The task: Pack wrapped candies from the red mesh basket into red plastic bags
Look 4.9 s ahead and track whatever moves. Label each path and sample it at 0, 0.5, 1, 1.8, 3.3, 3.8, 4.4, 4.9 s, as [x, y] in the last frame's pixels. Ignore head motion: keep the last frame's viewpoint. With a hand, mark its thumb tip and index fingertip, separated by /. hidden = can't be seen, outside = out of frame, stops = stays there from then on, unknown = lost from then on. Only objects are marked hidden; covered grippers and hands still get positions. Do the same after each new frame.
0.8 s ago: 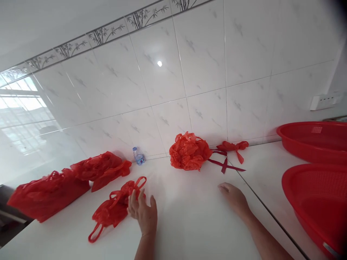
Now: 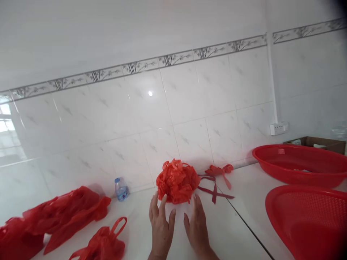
red plastic bag: hidden hidden hidden [184, 203] hidden hidden outside [192, 256]
crumpled red plastic bag: hidden hidden hidden hidden [207, 218] [198, 204] [198, 208] [198, 208]
left hand: [171, 208]/[166, 194] [175, 187]/[176, 173] [176, 187]/[179, 176] [173, 188]/[181, 178] [192, 226]/[197, 209] [217, 216]/[215, 203] [189, 246]/[195, 241] [180, 248]/[180, 252]
right hand: [189, 214]/[193, 197] [188, 214]/[187, 193] [191, 217]/[188, 202] [195, 223]/[186, 212] unknown

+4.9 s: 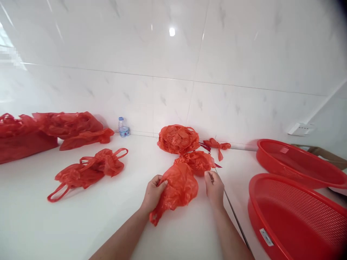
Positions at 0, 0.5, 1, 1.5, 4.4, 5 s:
red plastic bag: [176, 188] [166, 174] [178, 171] [181, 180] [182, 197] [180, 195]
left hand: [169, 181]/[167, 183] [169, 183]/[166, 181] [148, 173]/[146, 175] [158, 182]/[162, 181] [172, 213]/[181, 190] [168, 191]/[172, 184]
right hand: [205, 173]/[204, 175] [171, 191]/[178, 174] [201, 174]/[200, 173] [201, 173]/[196, 171] unknown

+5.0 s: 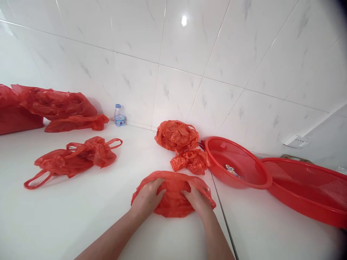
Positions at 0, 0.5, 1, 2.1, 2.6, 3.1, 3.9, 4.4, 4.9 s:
red plastic bag: [173, 194] [174, 190] [178, 189] [182, 202] [179, 198] [182, 198] [179, 192] [178, 192] [181, 194]
red mesh basket: [237, 163] [237, 163] [240, 161] [276, 229] stops
handful of wrapped candies: [232, 170] [232, 170] [232, 170] [272, 242] [246, 230] [258, 218] [183, 191] stops
small wrapped candy: hidden hidden hidden [254, 232] [254, 232] [254, 232] [254, 232] [254, 227] [253, 223]
left hand: [161, 189]/[166, 182] [173, 203]/[177, 198] [173, 202]/[176, 197] [170, 184]/[168, 177] [161, 174]/[160, 171] [158, 177]/[158, 169] stops
right hand: [183, 188]/[184, 180] [185, 185]/[186, 177] [233, 176]/[232, 169] [286, 245]/[280, 230] [250, 230]/[251, 226] [259, 212]/[252, 207] [243, 196]/[242, 184] [253, 224]/[253, 221] [261, 225]/[252, 227]

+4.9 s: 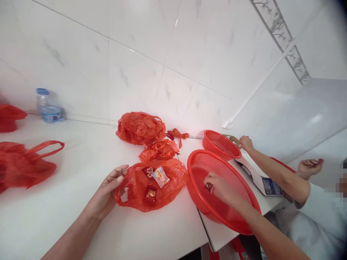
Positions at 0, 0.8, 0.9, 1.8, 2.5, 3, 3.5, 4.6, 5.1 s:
red plastic bag: [153, 185] [152, 184] [151, 184] [158, 187] [184, 190] [159, 203] [156, 200] [148, 175] [148, 181]
handful of wrapped candies: [156, 181] [156, 181] [156, 181] [156, 181] [146, 196] [138, 209] hidden hidden hidden
small wrapped candy: [209, 186] [157, 186] [157, 186] [157, 186] hidden hidden hidden hidden hidden
left hand: [126, 176]/[128, 167] [133, 178]/[130, 167] [135, 181]/[131, 168] [128, 202]/[123, 199] [139, 131]/[132, 129] [111, 230]/[104, 191] [143, 189]/[143, 177] [128, 166]/[131, 163] [129, 169]/[130, 168]
right hand: [213, 186]/[209, 189] [208, 208]/[208, 192] [215, 223]/[208, 208] [183, 188]/[178, 176] [218, 183]/[226, 163] [190, 225]/[205, 199] unknown

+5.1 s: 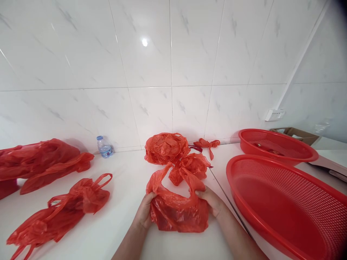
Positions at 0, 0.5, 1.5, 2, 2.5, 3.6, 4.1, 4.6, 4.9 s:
red plastic bag: [179, 206] [180, 207] [181, 220] [185, 221] [184, 218] [187, 219] [187, 211] [188, 212] [189, 221]
left hand: [160, 192]/[160, 192] [163, 191]/[165, 191] [177, 203]/[177, 192] [179, 210]/[184, 196] [172, 200]/[178, 201] [177, 207]/[179, 210] [166, 207]/[167, 214] [174, 211]/[172, 195] [191, 224]/[190, 206]

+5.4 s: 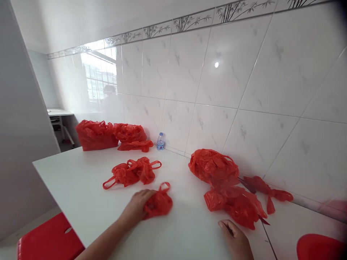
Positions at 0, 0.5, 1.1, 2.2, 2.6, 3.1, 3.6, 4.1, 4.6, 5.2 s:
red plastic bag: [158, 203] [129, 188] [129, 180] stops
crumpled red plastic bag: [225, 201] [225, 201] [225, 201] [220, 203] [209, 210] [203, 204] [215, 240] [214, 245] [199, 227] [208, 234]
small crumpled red plastic bag: hidden hidden hidden hidden hidden hidden [215, 191] [214, 197] [226, 196] [226, 196]
left hand: [151, 206]/[158, 195] [147, 204]/[152, 198] [168, 207]/[171, 201] [203, 224]/[205, 225] [192, 228]/[194, 215] [180, 214]/[184, 214] [200, 253]/[198, 253] [195, 247]/[197, 253] unknown
right hand: [220, 223]/[220, 230] [220, 224]/[219, 229] [221, 222]/[220, 229] [225, 214]/[230, 208] [226, 214]/[234, 204] [225, 214]/[222, 220] [223, 216]/[223, 204] [213, 216]/[213, 215] [221, 211]/[226, 203] [204, 220]/[201, 214]

